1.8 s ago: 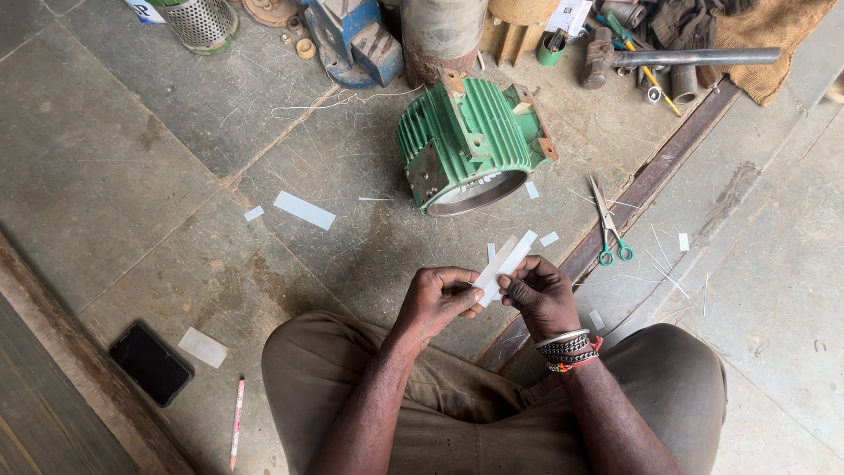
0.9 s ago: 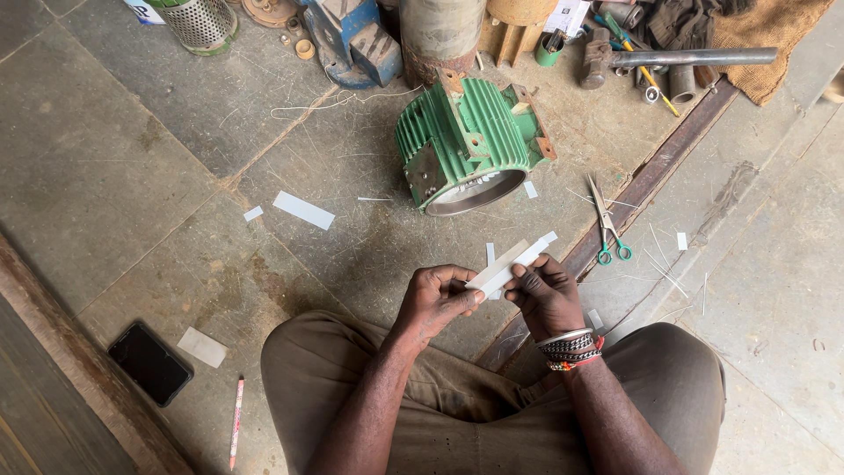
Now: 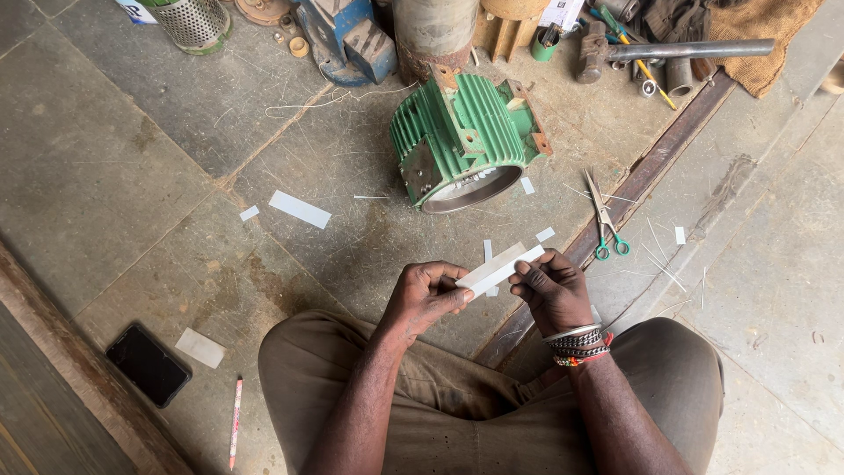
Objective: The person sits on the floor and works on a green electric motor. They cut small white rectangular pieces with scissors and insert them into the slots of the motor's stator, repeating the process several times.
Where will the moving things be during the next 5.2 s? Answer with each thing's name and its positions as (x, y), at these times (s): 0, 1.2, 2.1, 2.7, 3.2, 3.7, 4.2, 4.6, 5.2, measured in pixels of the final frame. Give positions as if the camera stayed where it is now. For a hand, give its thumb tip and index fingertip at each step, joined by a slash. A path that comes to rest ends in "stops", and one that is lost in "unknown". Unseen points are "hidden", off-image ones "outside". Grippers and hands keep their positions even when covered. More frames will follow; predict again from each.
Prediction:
green-handled scissors: (604, 218) (605, 223) (502, 390) (512, 398) (516, 401) (520, 394) stops
white insulation strip: (505, 272) (430, 286) (423, 336) (454, 368) (456, 372) (459, 364) stops
beige translucent strip: (491, 265) (427, 273) (421, 316) (452, 352) (455, 354) (459, 348) (458, 345) stops
left hand: (470, 293)/(470, 279) (433, 283)/(438, 284) (424, 336)/(428, 339) (459, 373)/(455, 375) (461, 375)/(459, 377) (465, 369)/(459, 372) stops
right hand: (530, 266)/(530, 260) (595, 242)/(614, 236) (524, 455)/(518, 386) (527, 464)/(509, 406) (529, 465)/(514, 409) (531, 458)/(515, 403) (526, 457)/(522, 393) (529, 456)/(516, 396) (533, 456)/(526, 391)

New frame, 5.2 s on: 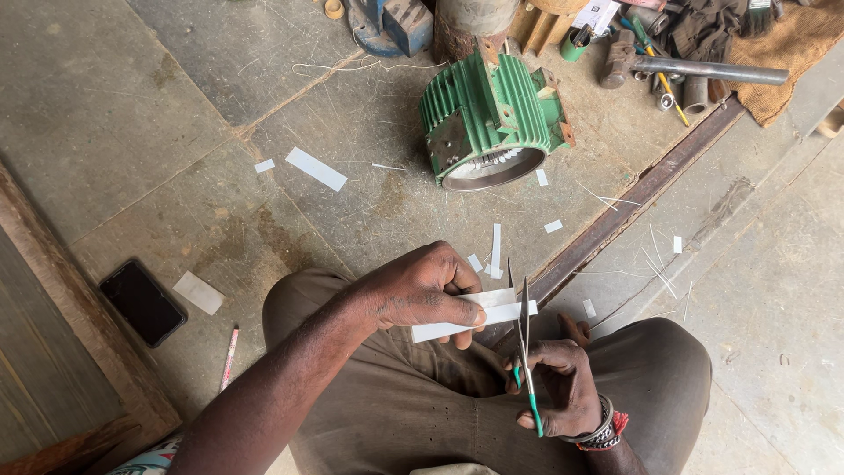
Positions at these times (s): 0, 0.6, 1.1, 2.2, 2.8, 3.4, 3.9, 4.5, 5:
green-handled scissors: (525, 356) (522, 354) (541, 345) (521, 309) (522, 306) (504, 335) (505, 333) (502, 333) (479, 320)
white insulation strip: (473, 321) (472, 319) (454, 312) (392, 276) (408, 245) (471, 268) (473, 266) (470, 263) (445, 235)
beige translucent strip: (480, 301) (477, 300) (470, 290) (432, 236) (432, 236) (432, 236) (432, 236) hidden hidden
left hand: (479, 326)/(471, 328) (478, 324)/(469, 327) (465, 312)/(461, 317) (401, 275)/(398, 189) (412, 250)/(429, 246) (483, 287)/(483, 279) (488, 289)/(478, 265) (485, 286)/(474, 263) (447, 241)/(449, 231)
right hand: (524, 424)/(522, 363) (518, 418)/(513, 371) (521, 398)/(529, 370) (505, 364)/(506, 335) (501, 360)/(504, 333) (500, 397)/(515, 340) (500, 395)/(500, 356) (502, 392)/(521, 348) (501, 339)/(499, 329)

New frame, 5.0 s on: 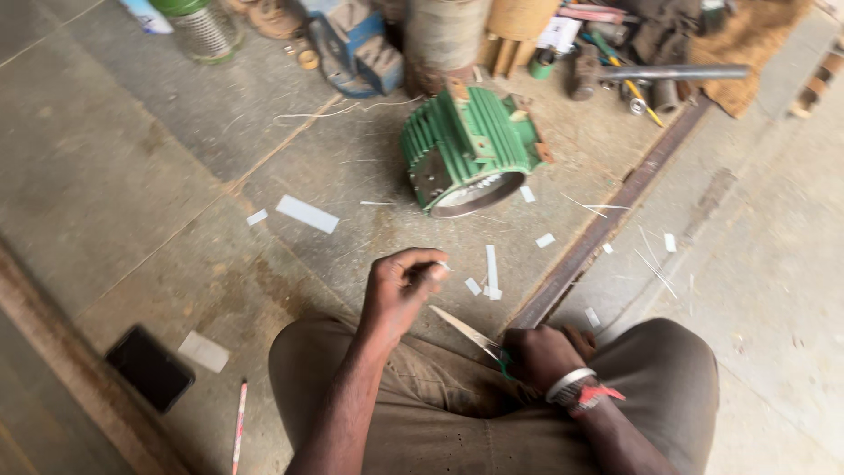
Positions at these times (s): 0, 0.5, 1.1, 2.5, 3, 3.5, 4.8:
green-handled scissors: (485, 343) (468, 339) stops
white insulation strip: (439, 267) (432, 274) (459, 300) (455, 276) stops
white insulation strip: (492, 270) (492, 270) (487, 258) (454, 274) stops
left hand: (442, 272)/(443, 262) (438, 265)/(445, 264) (465, 275)/(466, 276) (448, 254)/(442, 241) (449, 251)/(445, 242) (449, 255)/(452, 248) (451, 260)/(463, 262)
right hand: (510, 359)/(507, 349) (494, 286)/(493, 235) (491, 275)/(502, 214) (470, 291)/(462, 292) (469, 291)/(464, 294) (469, 290)/(464, 294) (485, 297)/(482, 291)

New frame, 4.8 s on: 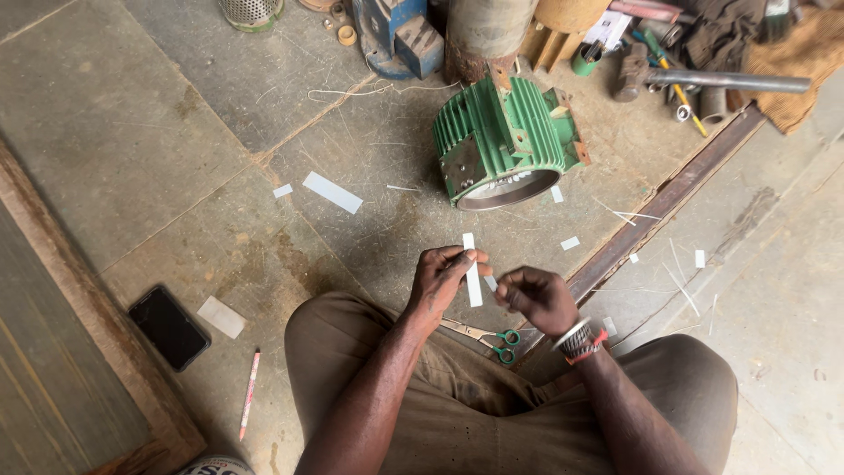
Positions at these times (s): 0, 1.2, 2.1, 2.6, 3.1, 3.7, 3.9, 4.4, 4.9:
green-handled scissors: (480, 335) (531, 321) (528, 388) (523, 386) (516, 323) hidden hidden hidden hidden
white insulation strip: (472, 270) (458, 307) (462, 363) (455, 359) (466, 289) (492, 306) stops
white insulation strip: (472, 269) (458, 305) (462, 363) (455, 359) (466, 289) (492, 306) stops
left hand: (472, 253)/(484, 257) (471, 289)/(479, 299) (485, 357)/(483, 374) (478, 355)/(475, 372) (470, 268)/(484, 273) (493, 288)/(505, 290) (495, 286)/(507, 291) stops
right hand: (503, 294)/(499, 289) (533, 372)/(531, 346) (550, 458)/(536, 400) (536, 445)/(540, 394) (553, 340)/(544, 333) (503, 335)/(494, 335) stops

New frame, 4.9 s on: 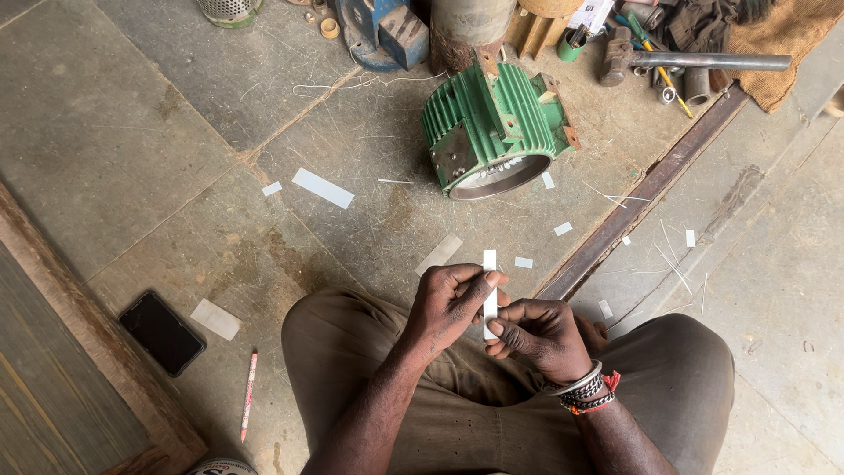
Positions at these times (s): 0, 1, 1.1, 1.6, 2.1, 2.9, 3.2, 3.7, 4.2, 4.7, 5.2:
white insulation strip: (491, 294) (502, 268) (495, 267) (483, 279) (491, 255) (499, 291) (497, 299) (506, 301) (497, 300) stops
white insulation strip: (491, 294) (385, 246) (356, 258) hidden hidden hidden hidden hidden hidden hidden hidden
left hand: (493, 277)/(503, 282) (386, 236)/(379, 239) (356, 244)/(350, 243) (460, 264)/(474, 240) (457, 265)/(456, 264) (487, 290)/(494, 283) (475, 290)/(490, 282) (477, 302)/(486, 297) stops
right hand: (500, 327)/(493, 324) (510, 291)/(501, 294) (503, 291)/(494, 291) (501, 299)/(494, 299) (529, 272)/(512, 264) (504, 300)/(501, 288) (503, 301)/(496, 293) (490, 309)/(492, 291) (491, 310)/(491, 294) (490, 314)/(487, 297) (488, 316)/(485, 299)

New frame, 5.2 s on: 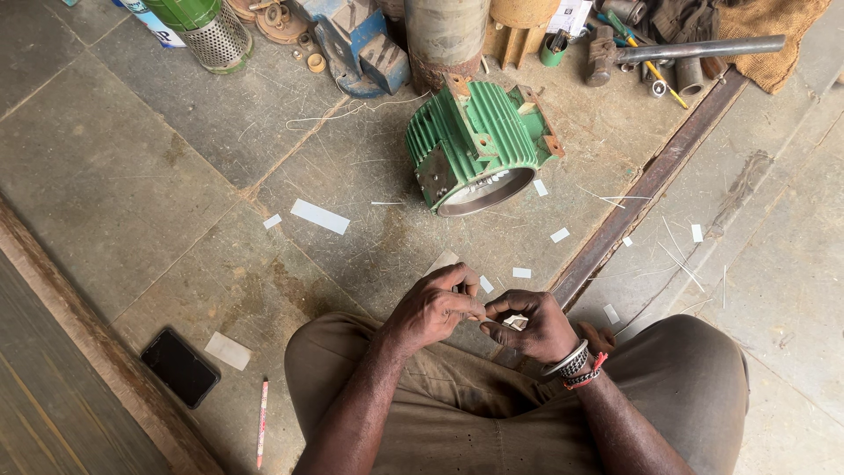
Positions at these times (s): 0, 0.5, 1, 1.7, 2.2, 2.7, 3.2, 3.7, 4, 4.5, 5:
white insulation strip: (491, 319) (488, 323) (488, 322) (505, 327) (487, 323) (505, 342) (501, 339) (499, 337) (487, 320) (487, 308) (491, 299)
left hand: (471, 316)/(481, 315) (470, 316)/(480, 318) (465, 317)/(478, 316) (474, 305)/(484, 300) (469, 310)/(486, 310) (466, 315)/(486, 317) (465, 317)/(485, 318) (462, 310)/(481, 311) (462, 309)/(481, 309) (481, 305)/(487, 300) (484, 293)/(490, 287)
right hand: (486, 332)/(482, 315) (485, 336)/(483, 322) (487, 333)/(485, 319) (498, 311)/(492, 307) (493, 334)/(488, 317) (496, 337)/(488, 325) (494, 336)/(489, 324) (489, 335)/(487, 320) (488, 330)/(489, 317) (492, 322)/(495, 309) (497, 308)/(500, 301)

